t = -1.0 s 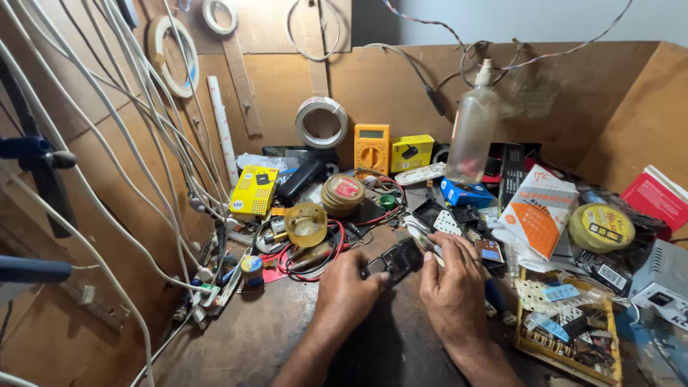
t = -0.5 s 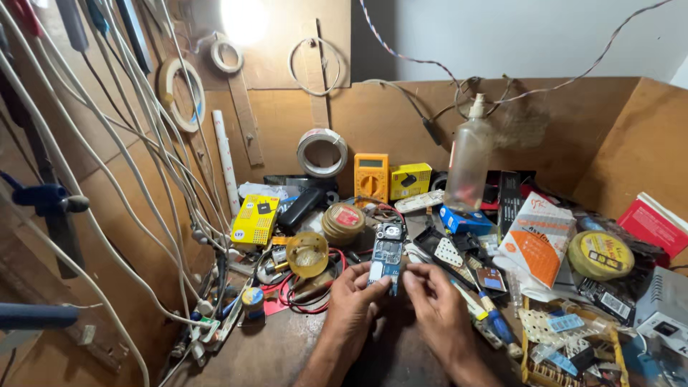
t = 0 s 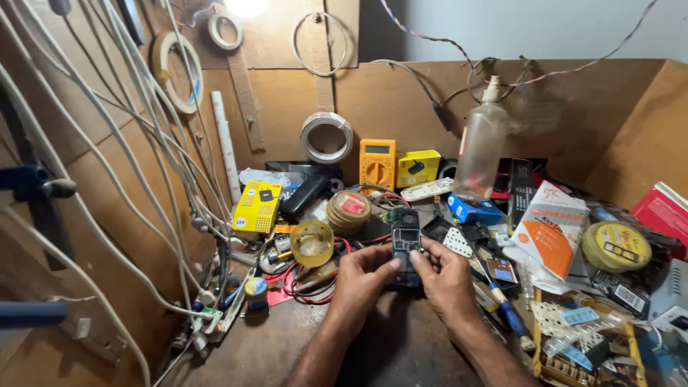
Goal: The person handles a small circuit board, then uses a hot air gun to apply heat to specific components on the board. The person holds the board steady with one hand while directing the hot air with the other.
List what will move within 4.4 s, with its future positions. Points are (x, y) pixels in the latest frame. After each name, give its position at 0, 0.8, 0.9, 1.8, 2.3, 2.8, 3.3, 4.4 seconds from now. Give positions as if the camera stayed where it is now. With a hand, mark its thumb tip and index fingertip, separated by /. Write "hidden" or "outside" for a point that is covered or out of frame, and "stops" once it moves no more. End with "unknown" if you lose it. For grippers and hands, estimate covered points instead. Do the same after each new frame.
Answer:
small blue phone circuit board: (405, 247) (403, 276) (404, 278) (403, 306) stops
translucent yellow round container: (312, 243) (312, 243) (312, 243) (312, 243) (309, 243) (330, 319) (369, 258) (437, 212)
left hand: (401, 260)/(404, 248) (382, 257)/(385, 244) (383, 258)/(385, 245) (382, 262)/(380, 248) (332, 250)/(281, 215) (344, 335)/(313, 276) (379, 281)/(343, 229) (385, 223)/(359, 184)
right hand: (414, 255)/(416, 239) (417, 266)/(408, 256) (417, 268)/(409, 258) (416, 274)/(429, 286) (412, 272)/(427, 285) (410, 273)/(422, 286) (416, 268)/(421, 269) (420, 253)/(425, 252)

